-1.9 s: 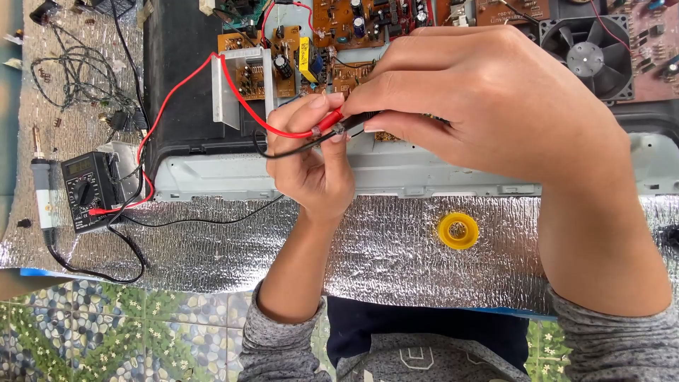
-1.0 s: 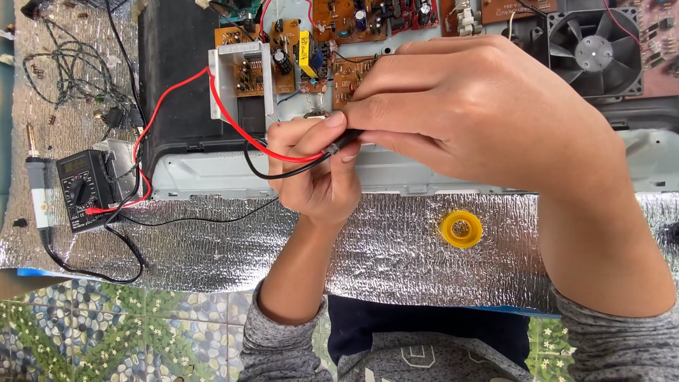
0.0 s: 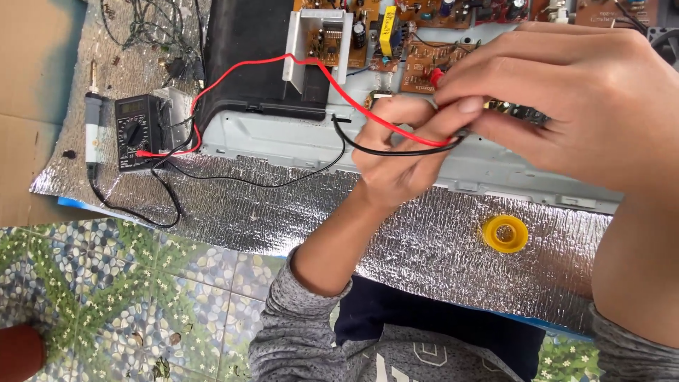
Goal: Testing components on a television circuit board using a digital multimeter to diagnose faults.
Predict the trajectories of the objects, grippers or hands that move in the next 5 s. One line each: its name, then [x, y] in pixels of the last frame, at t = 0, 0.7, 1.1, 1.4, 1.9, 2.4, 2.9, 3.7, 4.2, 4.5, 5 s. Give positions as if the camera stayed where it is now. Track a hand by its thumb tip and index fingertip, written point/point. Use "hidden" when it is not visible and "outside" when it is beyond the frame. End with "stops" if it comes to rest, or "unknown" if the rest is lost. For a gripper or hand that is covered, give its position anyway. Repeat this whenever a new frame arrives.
red multimeter probe: [438, 79] [313, 74] [348, 94] [368, 98] [359, 93] [349, 64] stops
black multimeter probe: [467, 129] [443, 85] [414, 89] [417, 87] [421, 80] [420, 79] [401, 95] [377, 99] [378, 99] [375, 101] [374, 104]
left hand: [455, 122]/[463, 107] [303, 101]/[248, 100] [325, 77]/[328, 63] [353, 72]/[347, 70] [355, 59]/[353, 48] [357, 58]/[355, 47] [357, 58]/[355, 46] [362, 60]/[358, 48] stops
right hand: [461, 105]/[444, 99] [428, 79]/[436, 81] [429, 70]/[435, 69] [443, 71]/[441, 68] [442, 61]/[444, 62] [438, 59]/[437, 55] [421, 77]/[424, 78] [388, 93]/[391, 83] [387, 94]/[392, 83] [384, 98]/[391, 89] [381, 102]/[388, 93]

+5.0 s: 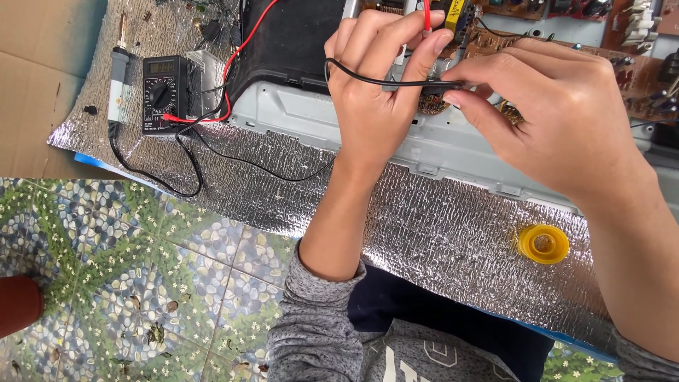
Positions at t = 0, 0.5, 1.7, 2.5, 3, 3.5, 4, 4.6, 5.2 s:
red multimeter probe: [428, 40] [427, 40] [451, 62] [464, 70] [446, 44] [425, 33] [450, 22] [438, 6] [430, 10]
black multimeter probe: [439, 88] [461, 85] [476, 72] [483, 72] [508, 47] [567, 12] [523, 11] outside outside
left hand: [440, 34]/[437, 26] [442, 34]/[437, 22] [447, 47]/[443, 40] [462, 54]/[464, 38] [445, 43]/[444, 26] [408, 35]/[400, 30] [417, 32]/[414, 17] [427, 26]/[424, 14] [434, 17]/outside
right hand: [448, 87]/[457, 77] [469, 75]/[486, 65] [497, 60]/[491, 55] [503, 58]/[504, 55] [506, 38]/[514, 43] [581, 22]/[588, 16] [544, 20]/[548, 13] outside [561, 10]/outside

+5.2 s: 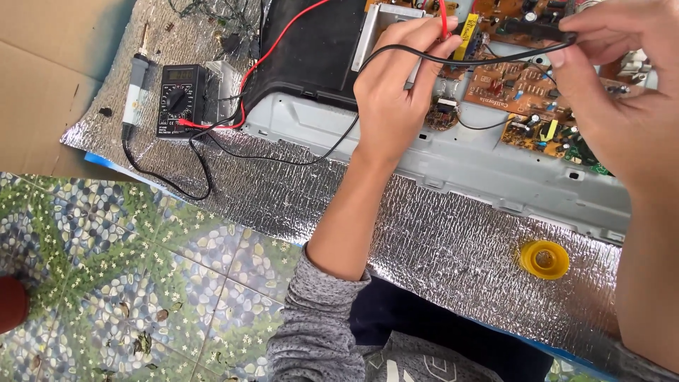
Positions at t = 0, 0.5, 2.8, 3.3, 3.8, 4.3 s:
red multimeter probe: [446, 35] [446, 34] hidden [455, 18] [447, 13] [468, 27]
black multimeter probe: [534, 30] [545, 25] [541, 50] [543, 50] [558, 43] [535, 22]
left hand: [449, 41]/[450, 24] [452, 41]/[451, 22] outside/[435, 13] outside outside [460, 34]/[457, 22]
right hand: [563, 41]/[573, 20] [573, 38]/[584, 19] [559, 48]/[570, 30] [555, 45]/[570, 33] [585, 37]/[600, 29] [576, 23]/[576, 15]

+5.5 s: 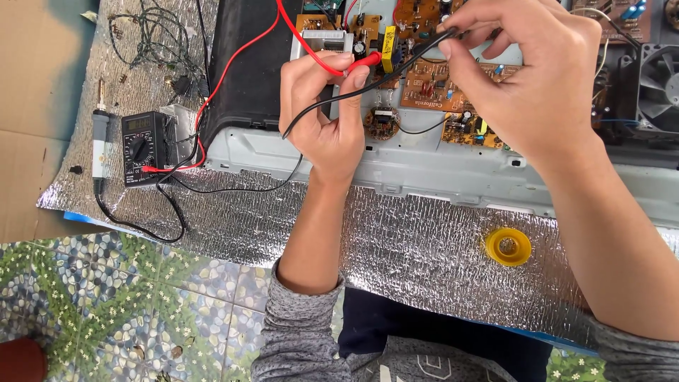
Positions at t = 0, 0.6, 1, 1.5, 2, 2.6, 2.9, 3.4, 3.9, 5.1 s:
red multimeter probe: [365, 63] [365, 63] [364, 63] [363, 65] [363, 66] [383, 74] stops
black multimeter probe: [430, 39] [426, 42] [424, 45] [421, 53] [424, 53] [464, 58] [432, 61] [415, 62] stops
left hand: [357, 69]/[344, 62] [354, 71]/[343, 62] [354, 69]/[343, 64] [352, 70]/[342, 63] [354, 70]/[343, 64] [366, 78]/[356, 69] [374, 75]/[363, 70] [376, 75]/[363, 69] [372, 75]/[358, 68] [371, 75]/[357, 68]
right hand: [454, 37]/[451, 31] [447, 39]/[444, 33] [446, 40]/[442, 35] [444, 46]/[444, 44] [447, 47]/[448, 44] [479, 38]/[504, 52] [452, 56]/[452, 48] [437, 55]/[435, 51] stops

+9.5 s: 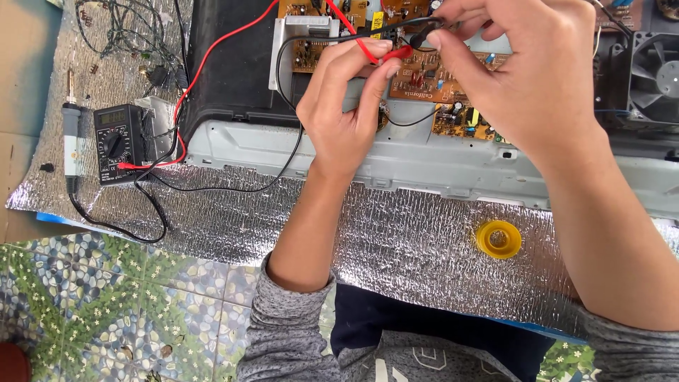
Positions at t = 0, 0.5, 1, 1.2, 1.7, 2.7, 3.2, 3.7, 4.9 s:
red multimeter probe: [396, 54] [390, 49] [390, 50] [390, 50] [390, 51] [390, 50] [390, 51] [390, 51] [407, 43]
left hand: [387, 62]/[382, 51] [382, 55]/[378, 49] [384, 57]/[381, 46] [384, 57]/[381, 47] [385, 57]/[380, 49] [385, 56]/[381, 48] [386, 57]/[381, 50] [387, 58]/[381, 48] [396, 46]/[395, 39]

